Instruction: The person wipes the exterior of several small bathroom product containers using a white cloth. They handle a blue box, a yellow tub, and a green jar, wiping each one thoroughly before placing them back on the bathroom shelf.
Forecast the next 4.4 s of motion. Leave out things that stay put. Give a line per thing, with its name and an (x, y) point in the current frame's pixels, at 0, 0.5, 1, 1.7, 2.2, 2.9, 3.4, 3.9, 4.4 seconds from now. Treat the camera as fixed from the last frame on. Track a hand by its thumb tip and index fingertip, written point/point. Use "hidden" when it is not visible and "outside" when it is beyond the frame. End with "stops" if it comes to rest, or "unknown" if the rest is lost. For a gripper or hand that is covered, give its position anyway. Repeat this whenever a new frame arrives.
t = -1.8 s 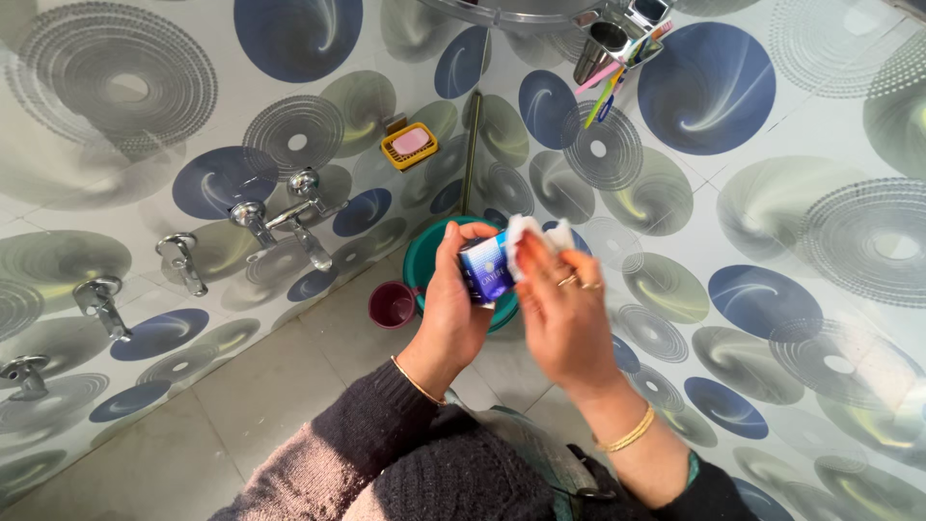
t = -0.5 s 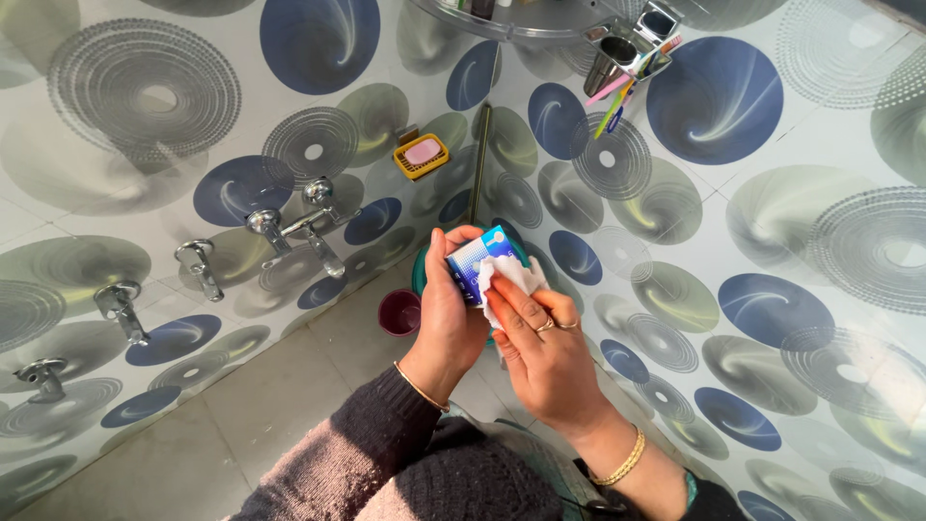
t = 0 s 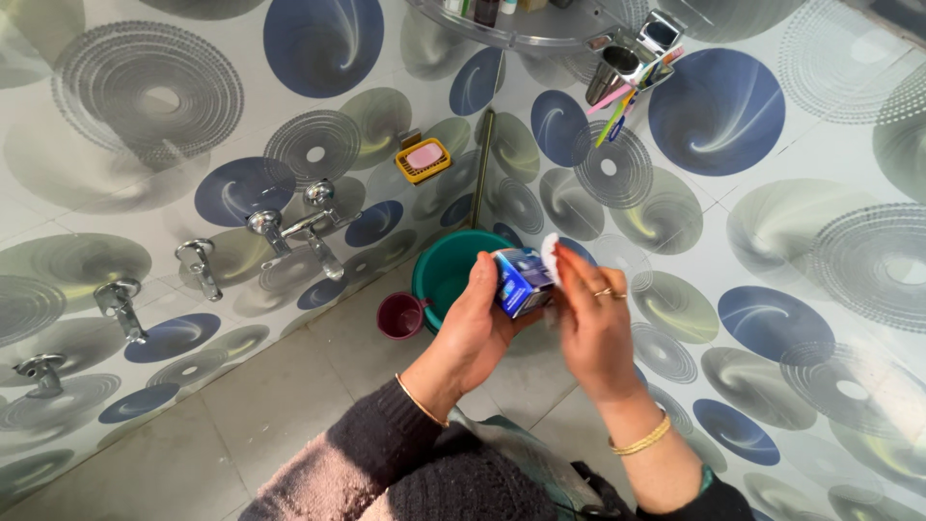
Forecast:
blue box: (522, 281) (537, 256) (567, 237) (591, 247) (610, 295) (600, 319) (594, 306) stops
white cloth: (551, 256) (579, 247) (589, 258) (676, 247) (625, 243) (607, 263) (594, 268) (605, 253) (604, 257)
left hand: (479, 253)/(523, 257) (497, 238)/(556, 238) (521, 231)/(590, 231) (545, 231)/(582, 220) (624, 333)/(597, 251) (617, 342)/(601, 263) (611, 339)/(589, 262) (608, 342)/(590, 260) (616, 347)/(595, 263)
right hand: (561, 297)/(553, 255) (566, 295)/(568, 259) (581, 301)/(578, 271) (691, 244)/(690, 220) (646, 286)/(614, 270) (633, 321)/(602, 292) (620, 295)/(610, 278) (613, 276)/(618, 263) (617, 275)/(621, 265)

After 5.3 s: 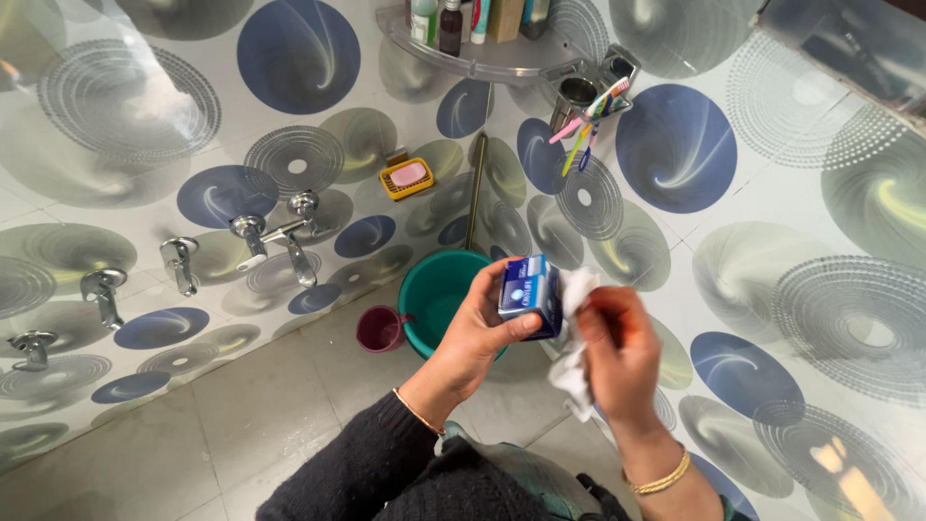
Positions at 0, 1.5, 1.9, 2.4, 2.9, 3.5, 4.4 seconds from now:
blue box: (530, 294) (522, 33) (519, 47) hidden hidden (489, 23) (489, 23)
white cloth: (576, 344) (532, 163) (533, 180) (523, 172) (527, 178) (627, 231) outside
left hand: (537, 321)/(524, 263) (539, 92)/(517, 39) (532, 109)/(509, 63) (518, 100)/(533, 67) (492, 91)/(506, 64) (646, 212)/(644, 211) outside
right hand: (583, 310)/(586, 301) (532, 160)/(551, 140) (540, 167)/(544, 162) (530, 157)/(533, 154) (535, 165)/(539, 163) (658, 201)/(681, 188) outside

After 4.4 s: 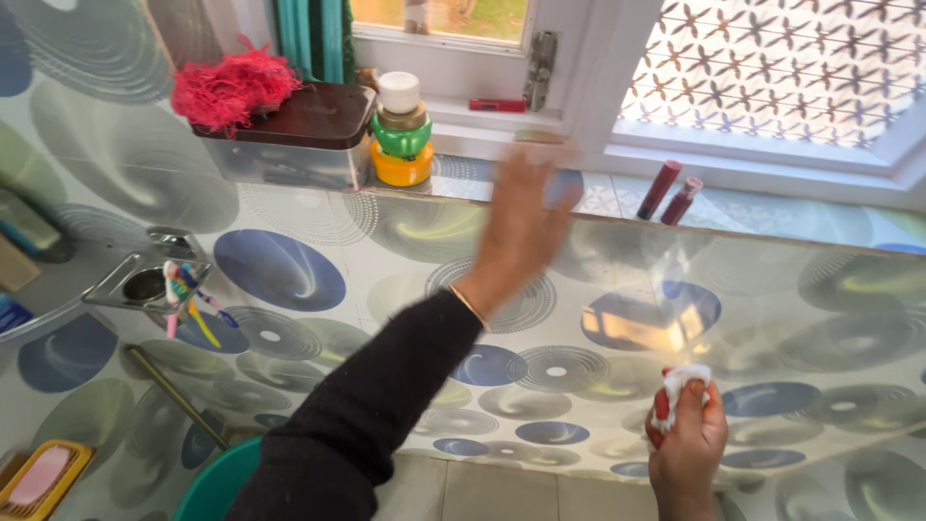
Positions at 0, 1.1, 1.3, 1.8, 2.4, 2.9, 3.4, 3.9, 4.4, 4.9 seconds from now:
white cloth: (680, 391) (604, 364) (597, 367) (591, 373) (572, 370) (528, 350) (309, 427) outside (21, 517) outside
yellow cream tub: (402, 168) (402, 168) (402, 168) (402, 168) (424, 151) (490, 308) (314, 375) (87, 494) outside outside
yellow tub lid: (402, 153) (402, 153) (402, 153) (402, 153) (425, 144) (496, 304) (310, 372) (69, 496) outside outside
green jar stacked with small white-capped jar: (401, 120) (430, 107) (511, 137) (541, 148) (534, 155) (534, 155) (534, 155) hidden hidden hidden
left hand: (577, 192)/(570, 153) (444, 128)/(432, 51) (524, 165)/(520, 88) (551, 182)/(547, 92) (479, 184)/(451, 141) (490, 322)/(489, 272) (279, 372)/(331, 340) (73, 492)/(111, 457) (58, 497)/(114, 451) (64, 504)/(116, 459)
right hand: (698, 379)/(673, 372) (616, 354)/(594, 347) (607, 357)/(586, 350) (603, 362)/(582, 355) (581, 359)/(562, 355) (554, 323)/(538, 289) (328, 446)/(303, 396) outside/(99, 504) outside/(53, 460) outside/(53, 449)

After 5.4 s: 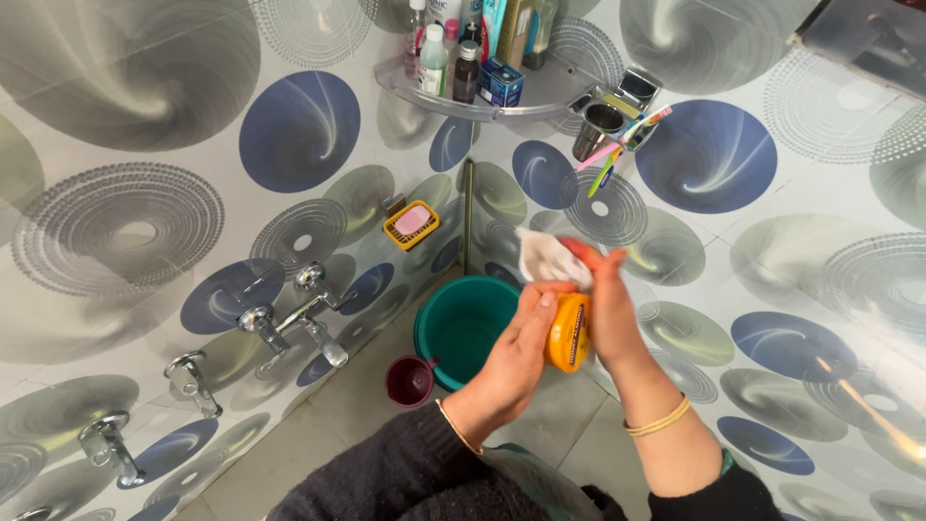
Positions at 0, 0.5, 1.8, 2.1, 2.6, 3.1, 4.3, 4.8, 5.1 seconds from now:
white cloth: (551, 259) (533, 310) (529, 313) (569, 289) (540, 296) (547, 312) (569, 285) (523, 320) (550, 322)
yellow cream tub: (561, 333) (548, 278) (510, 279) (535, 315) (537, 330) hidden (527, 305) (510, 317) (518, 334)
yellow tub lid: (574, 333) (552, 275) (520, 277) (548, 315) (543, 330) hidden (546, 309) (534, 324) (528, 331)
left hand: (547, 297)/(574, 289) (534, 284)/(549, 268) (480, 249)/(516, 242) (512, 276)/(546, 272) (520, 293)/(550, 285) (523, 280)/(550, 274) (494, 278)/(523, 256) (493, 297)/(541, 306) (492, 292)/(536, 302)
right hand: (608, 255)/(562, 243) (523, 320)/(543, 306) (525, 326)/(535, 315) (560, 289)/(574, 281) (553, 293)/(542, 278) (540, 328)/(547, 278) (585, 255)/(576, 236) (507, 326)/(513, 292) (556, 315)/(551, 301)

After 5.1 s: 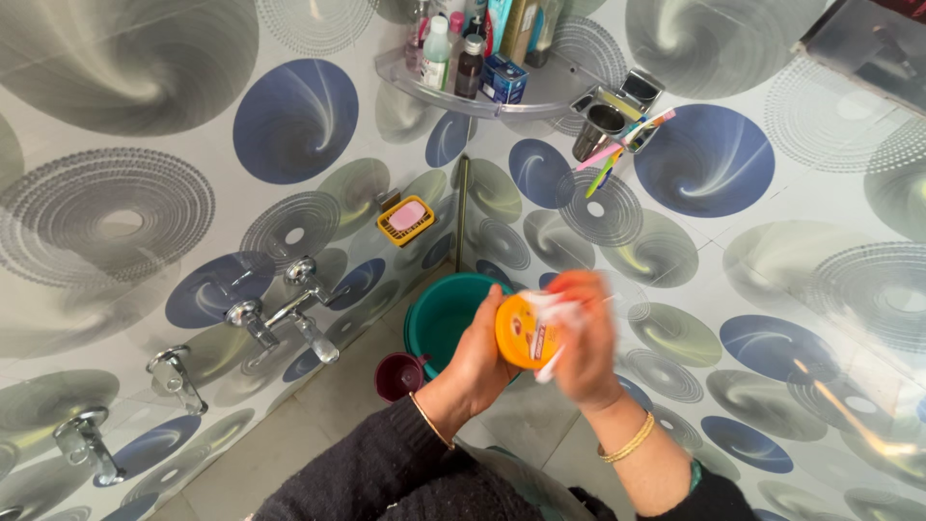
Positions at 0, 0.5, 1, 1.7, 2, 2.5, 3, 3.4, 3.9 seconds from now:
white cloth: (553, 321) (570, 370) (543, 345) (611, 398) (604, 391) (547, 361) (545, 361) (536, 361) (532, 357)
yellow cream tub: (518, 333) (504, 304) (499, 319) (489, 315) (494, 315) (502, 326) (506, 325) (499, 333) (497, 322)
yellow tub lid: (528, 330) (519, 300) (517, 317) (596, 314) (586, 315) (518, 329) (518, 326) (514, 333) (507, 319)
left hand: (492, 290)/(536, 301) (478, 281)/(504, 271) (478, 282)/(515, 289) (458, 267)/(522, 281) (458, 268)/(523, 282) (491, 293)/(516, 289) (500, 306)/(516, 291) (487, 293)/(515, 297) (471, 282)/(509, 288)
right hand: (560, 314)/(554, 300) (528, 318)/(543, 272) (527, 361)/(508, 280) (591, 365)/(592, 276) (571, 365)/(582, 273) (511, 373)/(524, 291) (502, 373)/(533, 292) (507, 373)/(523, 295) (488, 367)/(525, 282)

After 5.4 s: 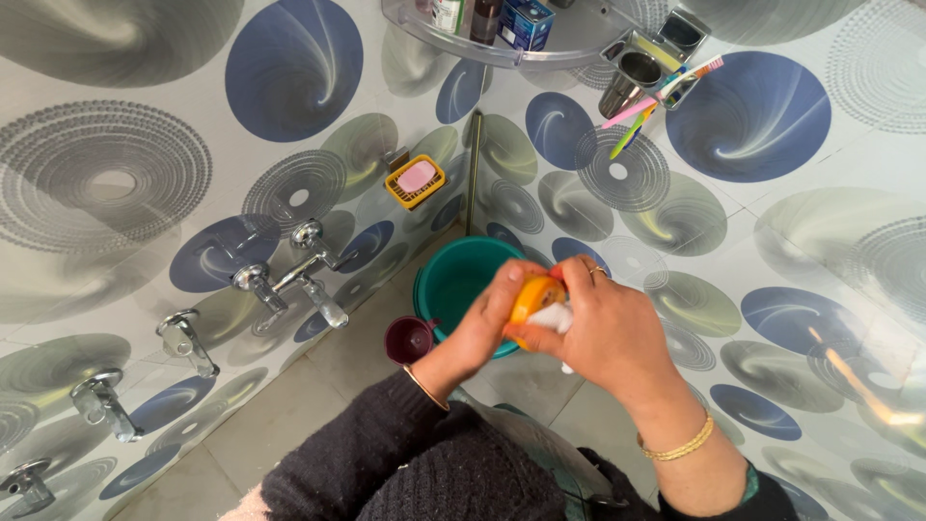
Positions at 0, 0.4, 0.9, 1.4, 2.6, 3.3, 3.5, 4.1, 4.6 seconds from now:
white cloth: (553, 318) (559, 341) (594, 324) (490, 273) (570, 303) (563, 254) (517, 278) (550, 272) (579, 348)
yellow cream tub: (528, 298) (522, 318) (521, 301) (482, 290) (547, 292) (563, 320) (550, 256) (545, 322) (560, 309)
yellow tub lid: (541, 298) (533, 314) (528, 297) (488, 289) (555, 290) (556, 307) (553, 254) (547, 318) (563, 302)
left hand: (513, 270)/(546, 277) (509, 265)/(546, 278) (489, 259)/(531, 264) (471, 252)/(511, 249) (512, 271)/(534, 249) (540, 281)/(558, 284) (516, 278)/(533, 273) (543, 272)/(558, 264) (530, 271)/(533, 281)
right hand: (513, 336)/(557, 270) (515, 363)/(522, 280) (607, 264)/(600, 225) (498, 316)/(495, 267) (576, 287)/(565, 256) (597, 271)/(569, 232) (523, 324)/(521, 283) (579, 310)/(564, 272) (588, 279)/(566, 262)

